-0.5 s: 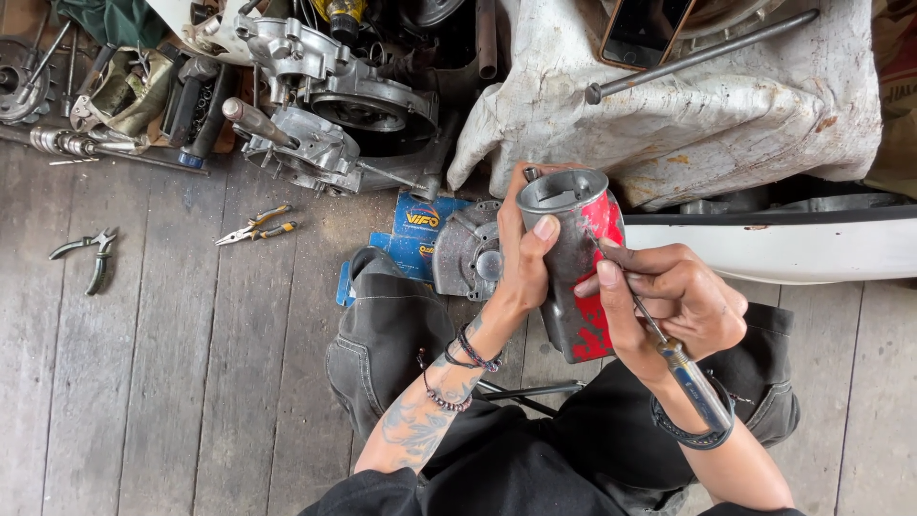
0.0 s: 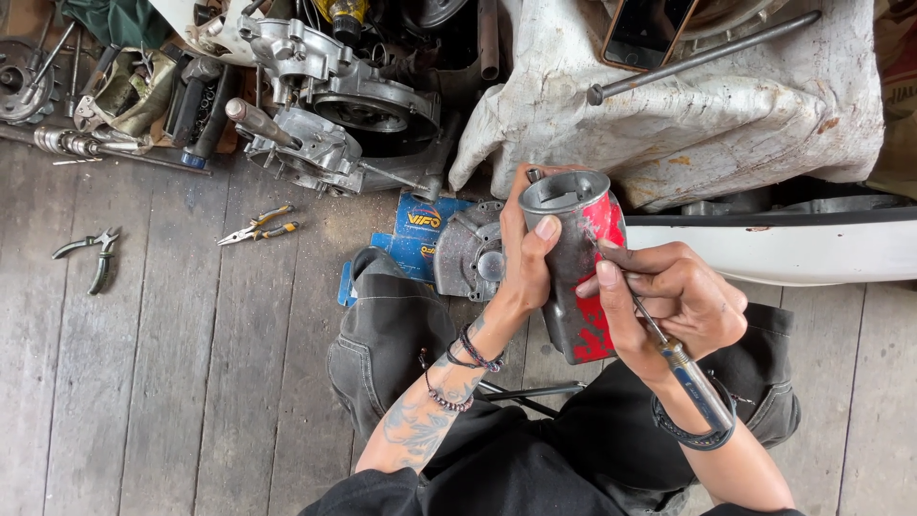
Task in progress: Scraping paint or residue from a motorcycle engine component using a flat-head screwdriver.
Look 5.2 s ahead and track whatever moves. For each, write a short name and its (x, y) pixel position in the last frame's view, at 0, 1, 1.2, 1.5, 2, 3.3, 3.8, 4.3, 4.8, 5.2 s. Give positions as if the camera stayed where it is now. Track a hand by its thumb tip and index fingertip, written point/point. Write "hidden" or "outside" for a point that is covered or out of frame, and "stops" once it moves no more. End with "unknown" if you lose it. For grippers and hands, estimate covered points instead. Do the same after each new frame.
grey metal component with chipped red paint: (579, 267) (578, 267) (581, 268) (576, 268) (577, 266) (583, 268) (569, 239) (641, 216) (691, 232) (727, 234)
flat-head screwdriver with blue handle: (669, 348) (671, 345) (672, 343) (673, 351) (675, 356) (678, 348) (727, 276) (753, 295) (833, 313) (869, 319)
left hand: (551, 219)/(575, 180) (556, 221)/(575, 179) (559, 222)/(575, 180) (549, 216)/(576, 179) (552, 218)/(574, 184) (557, 224)/(581, 185) (512, 219)/(481, 125) (621, 205)/(562, 162) (559, 164)/(590, 150) (594, 179)/(595, 188)
right hand: (608, 258)/(647, 311) (609, 258)/(648, 309) (612, 255)/(645, 303) (610, 256)/(643, 304) (611, 262)/(644, 314) (615, 262)/(651, 300) (683, 218)/(635, 252) (723, 235)/(693, 230) (823, 247)/(776, 241) (862, 253)/(813, 249)

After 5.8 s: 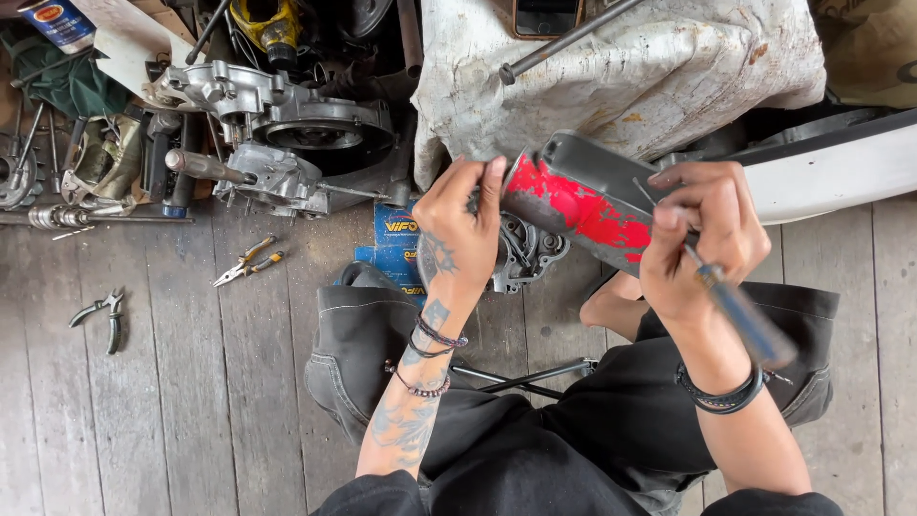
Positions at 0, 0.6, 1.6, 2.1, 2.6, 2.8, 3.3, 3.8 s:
grey metal component with chipped red paint: (609, 206) (623, 202) (625, 210) (640, 204) (656, 204) (663, 204) stops
flat-head screwdriver with blue handle: (708, 274) (700, 279) (708, 291) (752, 280) (770, 280) (801, 282) (812, 284) (799, 280)
left hand: (496, 159)/(501, 172) (521, 168)/(519, 176) (516, 165)/(506, 193) (547, 181)/(532, 194) (549, 197)/(549, 187) (522, 173)/(529, 164) (498, 151)/(495, 162) (577, 189)/(547, 201)
right hand: (676, 209)/(673, 210) (673, 209)/(680, 210) (678, 222)/(684, 218) (729, 202)/(724, 204) (750, 202)/(745, 200) (785, 199)/(768, 196) (804, 202)/(777, 193) (784, 200)/(765, 197)

